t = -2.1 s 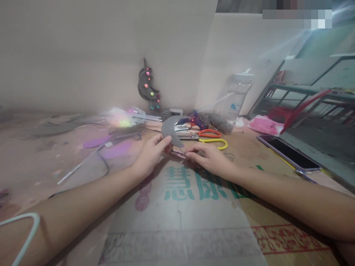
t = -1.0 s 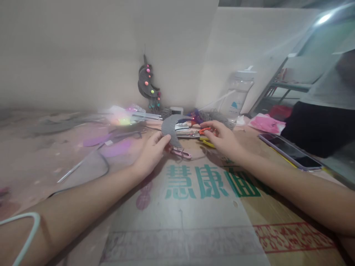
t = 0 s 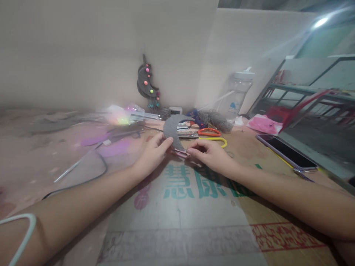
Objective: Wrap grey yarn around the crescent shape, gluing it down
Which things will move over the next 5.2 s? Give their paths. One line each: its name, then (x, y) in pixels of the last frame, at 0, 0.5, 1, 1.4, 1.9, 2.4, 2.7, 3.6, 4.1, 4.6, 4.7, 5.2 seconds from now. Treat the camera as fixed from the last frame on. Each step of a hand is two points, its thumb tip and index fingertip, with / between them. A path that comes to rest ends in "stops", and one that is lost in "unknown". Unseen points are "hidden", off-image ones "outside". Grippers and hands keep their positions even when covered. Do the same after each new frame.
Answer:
grey yarn-wrapped crescent: (170, 127) (172, 130) (176, 133) (180, 143) (178, 146) (178, 142) (178, 141) (178, 142) (178, 141) (178, 129) (179, 130) (180, 139)
left hand: (173, 139)/(172, 146) (176, 139)/(174, 146) (179, 143)/(177, 148) (185, 150)/(184, 146) (185, 158)/(184, 147) (185, 156)/(181, 148) (185, 157)/(179, 148) (185, 156)/(179, 148) (184, 152)/(179, 149) (180, 147)/(175, 139) (180, 148)/(176, 142) (182, 149)/(180, 148)
right hand: (187, 151)/(188, 154) (187, 150)/(186, 152) (184, 150)/(185, 154) (184, 151)/(186, 156) (189, 153)/(188, 156) (192, 153)/(191, 157) (191, 155)/(191, 159) (191, 154)/(190, 159) (190, 155)/(189, 159) (194, 148)/(190, 145) (193, 150)/(189, 149) (188, 152)/(187, 156)

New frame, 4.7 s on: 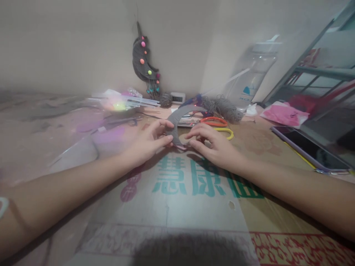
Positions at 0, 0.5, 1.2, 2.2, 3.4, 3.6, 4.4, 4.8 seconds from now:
grey yarn-wrapped crescent: (175, 117) (177, 127) (176, 130) (176, 129) (171, 127) (171, 126) (175, 128) (176, 128)
pink thread snips: (181, 148) hidden hidden hidden (184, 155) (184, 157) (192, 145) (192, 145)
left hand: (175, 138)/(172, 131) (177, 139)/(176, 138) (179, 140)/(177, 140) (179, 143)/(174, 141) (171, 127)/(171, 130) (172, 129)/(173, 130) (175, 135)/(175, 134) (175, 136)/(175, 135)
right hand: (190, 141)/(186, 140) (185, 143)/(184, 148) (185, 147)/(185, 151) (186, 147)/(185, 150) (184, 162)/(180, 151) (188, 159)/(183, 155) (192, 146)/(184, 134) (192, 145)/(184, 137)

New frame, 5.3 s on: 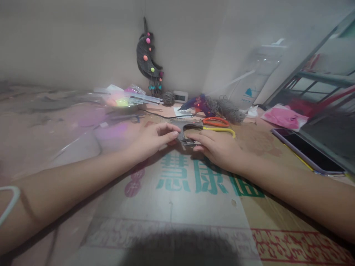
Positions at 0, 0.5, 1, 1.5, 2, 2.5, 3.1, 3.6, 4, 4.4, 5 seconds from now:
pink thread snips: (194, 144) (193, 145) (193, 144) (193, 144) (199, 136) (185, 165) (190, 165) stops
left hand: (180, 135)/(180, 134) (181, 135)/(179, 134) (180, 135)/(179, 134) (181, 135)/(180, 134) (181, 136)/(180, 135) (180, 135)/(178, 134) (179, 138)/(180, 137) (184, 149)/(182, 140) stops
right hand: (195, 145)/(188, 137) (194, 146)/(188, 139) (194, 146)/(188, 139) (194, 146)/(188, 140) (200, 140)/(192, 131) (190, 168)/(182, 157) (191, 146)/(187, 145) (191, 145)/(189, 149) (192, 145)/(187, 144) (190, 146)/(187, 146) (200, 137)/(201, 138)

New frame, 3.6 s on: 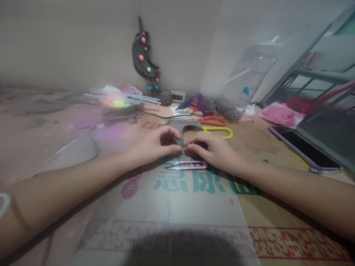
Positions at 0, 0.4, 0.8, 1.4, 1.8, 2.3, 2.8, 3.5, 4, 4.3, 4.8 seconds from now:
grey yarn-wrapped crescent: (179, 128) (179, 128) (180, 128) (180, 127) (177, 126) (178, 126) (178, 126) (177, 126) (176, 114) (189, 115) (182, 111)
left hand: (182, 149)/(179, 140) (182, 148)/(178, 141) (182, 149)/(179, 141) (182, 146)/(178, 140) (181, 142)/(176, 137) (180, 142)/(176, 137) (180, 144)/(175, 136) (180, 143)/(174, 137) (177, 146)/(182, 142) (179, 154)/(194, 145) (184, 157)/(180, 150)
right hand: (189, 145)/(187, 149) (189, 144)/(185, 144) (187, 145)/(184, 146) (197, 137)/(198, 138) (194, 149)/(194, 155) (196, 146)/(196, 150) (189, 146)/(187, 148) (190, 144)/(188, 145) (188, 144)/(184, 139) (182, 153)/(184, 150) (197, 130)/(185, 145)

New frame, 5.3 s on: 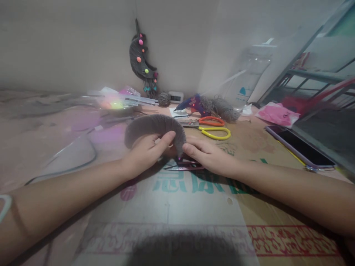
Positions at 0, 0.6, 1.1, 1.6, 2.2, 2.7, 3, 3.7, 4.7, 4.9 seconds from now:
grey yarn-wrapped crescent: (156, 123) (150, 116) (151, 122) (153, 123) (154, 121) (151, 118) (148, 116) stops
blue hot glue gun: (191, 103) (191, 103) (191, 101) (196, 99) (206, 98) (209, 127) (208, 127) (206, 135) (203, 138) (202, 138)
left hand: (173, 134)/(168, 152) (166, 129)/(160, 146) (171, 129)/(162, 149) (173, 131)/(164, 149) (173, 126)/(166, 145) (168, 120)/(166, 137) (163, 117)/(162, 133) (162, 118)/(161, 135) (165, 121)/(167, 136) (165, 122)/(167, 137)
right hand: (180, 147)/(178, 156) (207, 115)/(204, 115) (199, 111)/(198, 103) (196, 109)/(199, 108) (200, 118)/(199, 120) (204, 136)/(202, 142) (204, 135)/(204, 146) (204, 142)/(206, 149) (200, 144)/(202, 147) (201, 144)/(202, 147)

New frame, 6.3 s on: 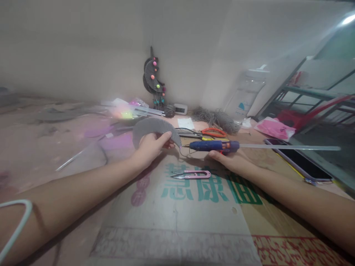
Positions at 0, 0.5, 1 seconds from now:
blue hot glue gun: (214, 146) (212, 147) (213, 136)
right hand: (206, 151)/(208, 153) (205, 152)/(208, 155) (209, 140)/(213, 154)

